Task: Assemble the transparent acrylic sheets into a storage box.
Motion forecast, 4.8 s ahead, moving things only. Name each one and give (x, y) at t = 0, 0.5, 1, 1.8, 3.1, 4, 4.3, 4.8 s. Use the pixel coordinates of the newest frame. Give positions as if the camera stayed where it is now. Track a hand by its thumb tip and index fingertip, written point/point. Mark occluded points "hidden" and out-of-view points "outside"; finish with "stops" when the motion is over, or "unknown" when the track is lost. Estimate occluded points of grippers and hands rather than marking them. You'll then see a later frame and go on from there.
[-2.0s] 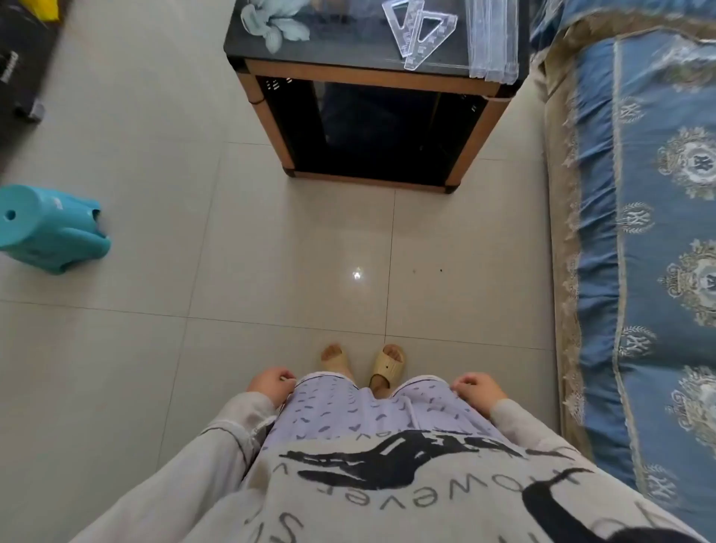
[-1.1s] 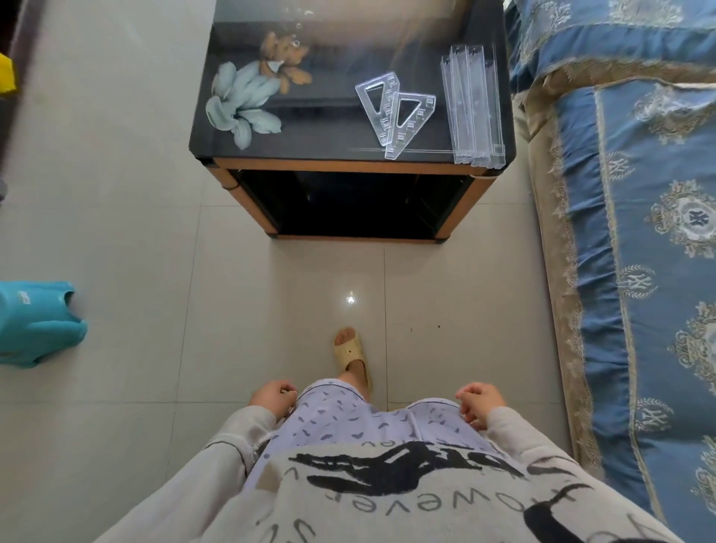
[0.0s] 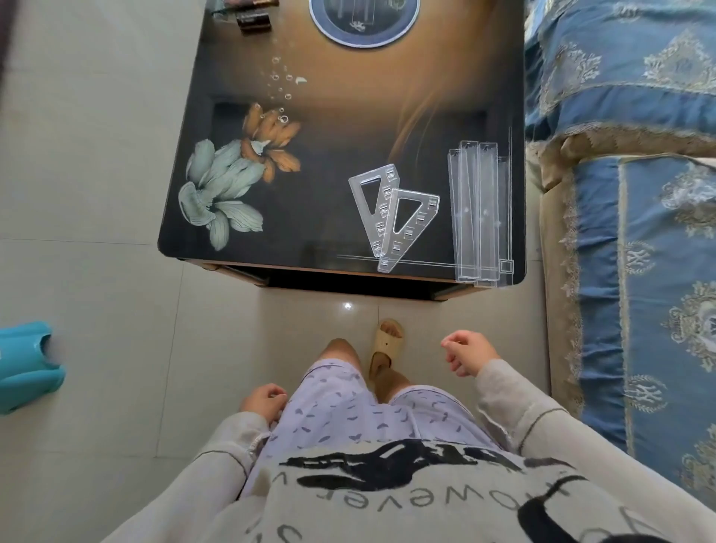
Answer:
clear triangular acrylic side panel: (376, 204) (376, 204) (376, 204) (373, 197) (300, 182) (305, 185) (307, 185) (293, 179)
long clear acrylic shelf: (471, 210) (471, 210) (471, 210) (467, 205) (377, 243) (379, 245) (379, 246) (357, 241)
left hand: (281, 400)/(290, 400) (300, 318)/(309, 320) (382, 218)/(369, 209) (394, 211)/(365, 213) (303, 199)/(299, 200) (307, 235)/(304, 226) (302, 233)/(301, 227) (337, 246)/(341, 224)
right hand: (446, 344)/(442, 350) (444, 334)/(439, 335) (472, 220)/(474, 217) (466, 215)/(463, 221) (390, 252)/(374, 228) (403, 255)/(376, 228) (402, 257)/(377, 231) (377, 245)/(360, 220)

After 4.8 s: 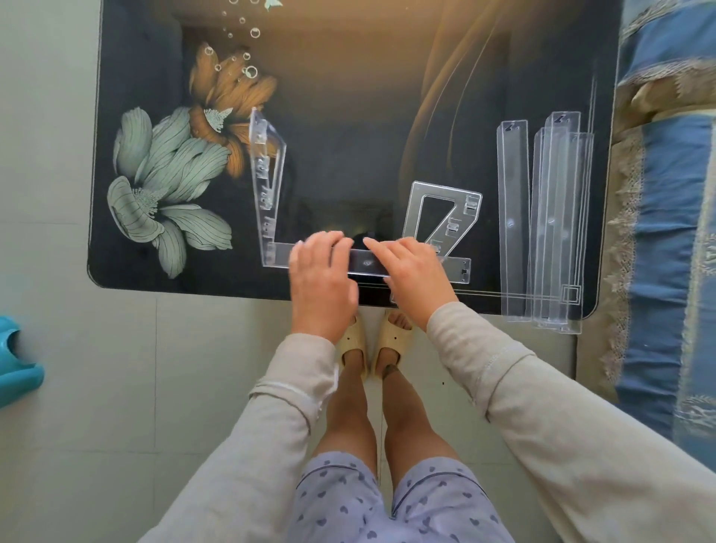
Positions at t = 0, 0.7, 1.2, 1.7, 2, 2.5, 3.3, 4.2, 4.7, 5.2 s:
clear triangular acrylic side panel: (267, 184) (255, 184) (247, 186) (255, 190) (265, 197) (265, 197) (265, 197) (265, 197) (265, 197) (288, 198)
clear triangular acrylic side panel: (439, 226) (439, 226) (439, 210) (481, 214) (472, 209) (464, 205) (471, 206) (507, 216) stops
long clear acrylic shelf: (367, 262) (359, 255) (353, 256) (357, 266) (357, 268) (354, 269) (358, 274) (381, 281) (392, 279) (392, 279)
long clear acrylic shelf: (558, 215) (558, 215) (558, 215) (558, 215) (558, 215) (558, 215) (558, 215) (558, 215) (561, 211) (413, 248)
left hand: (338, 279)/(343, 245) (399, 268)/(412, 231) (406, 260)/(406, 239) (421, 277)/(419, 245) (419, 281)/(419, 252) (429, 282)/(431, 254) (434, 286)/(435, 259) (447, 289)/(453, 263) (455, 288)/(464, 254) (304, 266)/(303, 247)
right hand: (395, 272)/(370, 236) (461, 269)/(457, 259) (431, 273)/(435, 258) (471, 272)/(468, 258) (470, 256)/(462, 250) (460, 251)/(458, 250) (466, 251)/(465, 248) (562, 236)/(585, 224) (554, 224)/(573, 219) (418, 270)/(414, 230)

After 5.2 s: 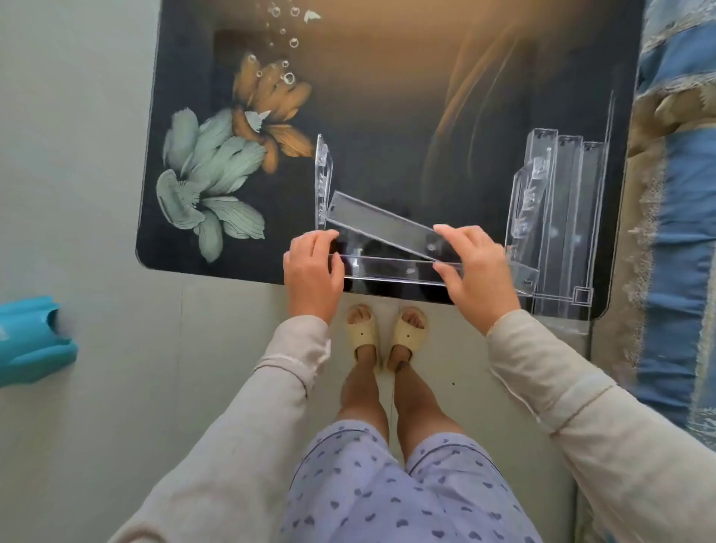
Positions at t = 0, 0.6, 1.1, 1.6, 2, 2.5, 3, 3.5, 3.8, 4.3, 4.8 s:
long clear acrylic shelf: (434, 243) (418, 249) stops
left hand: (332, 256)/(332, 238) (317, 250)/(318, 241) (317, 251)/(318, 244) (320, 225)/(314, 230) (333, 237)/(310, 221) (486, 269)/(486, 229) (482, 265)/(481, 235) (477, 267)/(478, 240) (478, 264)/(479, 236) (432, 279)/(439, 243) (442, 275)/(446, 240)
right hand: (438, 263)/(436, 227) (425, 262)/(414, 230) (423, 257)/(411, 227) (425, 253)/(412, 223) (463, 258)/(472, 224) (513, 271)/(511, 263) (512, 269)/(507, 274) (510, 270)/(506, 272) (509, 270)/(505, 273) (606, 250)/(609, 244) (585, 238)/(598, 242)

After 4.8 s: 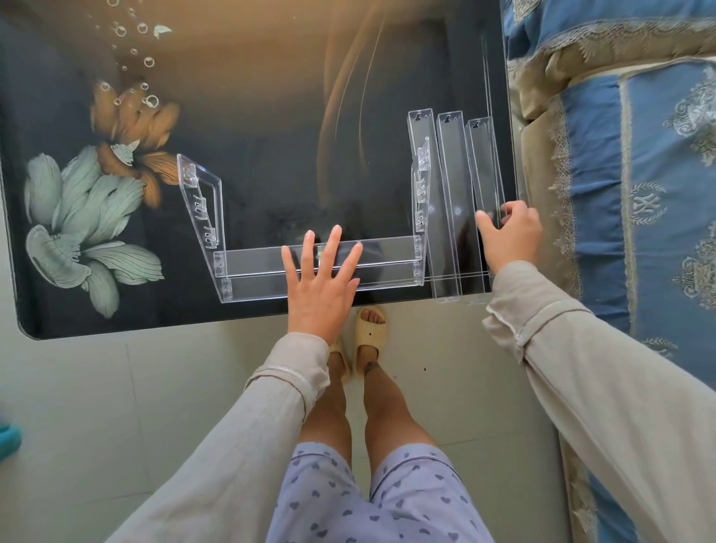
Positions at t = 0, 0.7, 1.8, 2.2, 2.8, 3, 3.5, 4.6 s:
long clear acrylic shelf: (489, 207) (351, 235) (314, 227) (308, 229) (315, 230) stops
left hand: (355, 277)/(352, 241) (288, 278)/(282, 253) (205, 231)/(211, 232) (213, 234)/(184, 217) (398, 233)/(393, 192) (407, 225)/(402, 191) (406, 227)/(403, 199) (354, 273)/(344, 231)
right hand: (484, 210)/(499, 211) (350, 252)/(352, 223) (314, 235)/(298, 205) (340, 231)/(331, 199) (420, 235)/(423, 219) (422, 232)/(423, 218) (417, 232)/(417, 231) (483, 248)/(470, 233)

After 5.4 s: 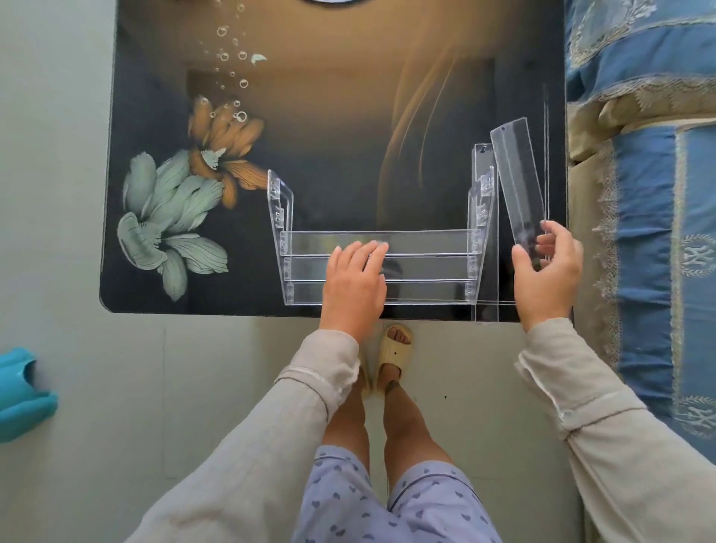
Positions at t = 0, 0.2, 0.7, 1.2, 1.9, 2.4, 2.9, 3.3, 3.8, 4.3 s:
clear triangular acrylic side panel: (480, 231) (480, 231) (480, 231) (480, 231) (480, 231) (479, 233) (476, 231) (478, 231) (467, 241) (467, 241)
long clear acrylic shelf: (526, 210) (443, 231) (379, 218) (378, 216) (375, 216) (378, 218) (373, 224) (373, 222) (367, 227) (367, 227)
left hand: (378, 272)/(381, 240) (331, 263)/(336, 242) (281, 222)/(272, 202) (273, 218)/(271, 200) (417, 234)/(418, 210) (466, 221)/(464, 188) (460, 225)/(457, 196) (459, 228)/(457, 199) (410, 262)/(410, 224) (405, 269)/(399, 220)
right hand: (517, 246)/(538, 222) (442, 252)/(446, 219) (381, 230)/(371, 200) (383, 228)/(371, 198) (474, 243)/(503, 212) (479, 237)/(486, 217) (478, 237)/(483, 219) (478, 238)/(482, 220) (482, 230)/(509, 216) (477, 234)/(497, 225)

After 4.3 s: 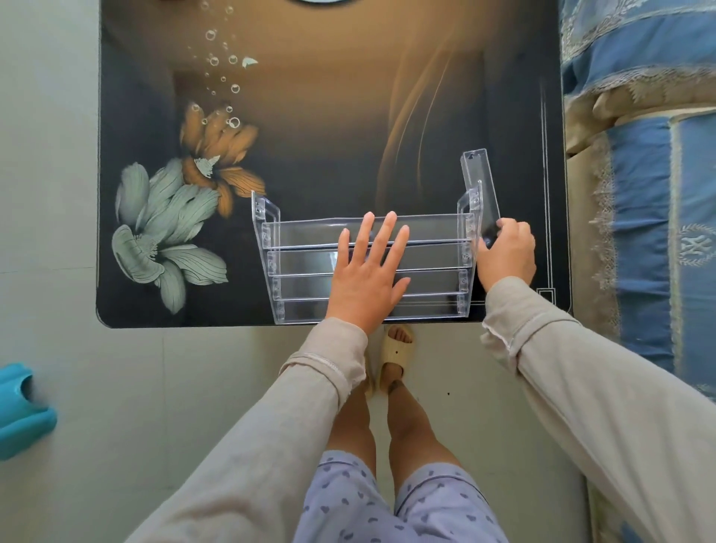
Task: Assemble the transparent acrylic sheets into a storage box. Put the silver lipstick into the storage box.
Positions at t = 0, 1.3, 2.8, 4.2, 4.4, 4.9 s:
long clear acrylic shelf: (486, 230) (367, 203) stops
left hand: (407, 274)/(400, 225) (249, 207)/(249, 188) (456, 208)/(455, 167) (400, 231)/(410, 197) (326, 311)/(339, 284) (266, 450)/(275, 443)
right hand: (477, 235)/(497, 225) (359, 214)/(334, 174) (477, 221)/(470, 219) (474, 219)/(464, 227) (479, 243)/(479, 247) (486, 464)/(479, 460)

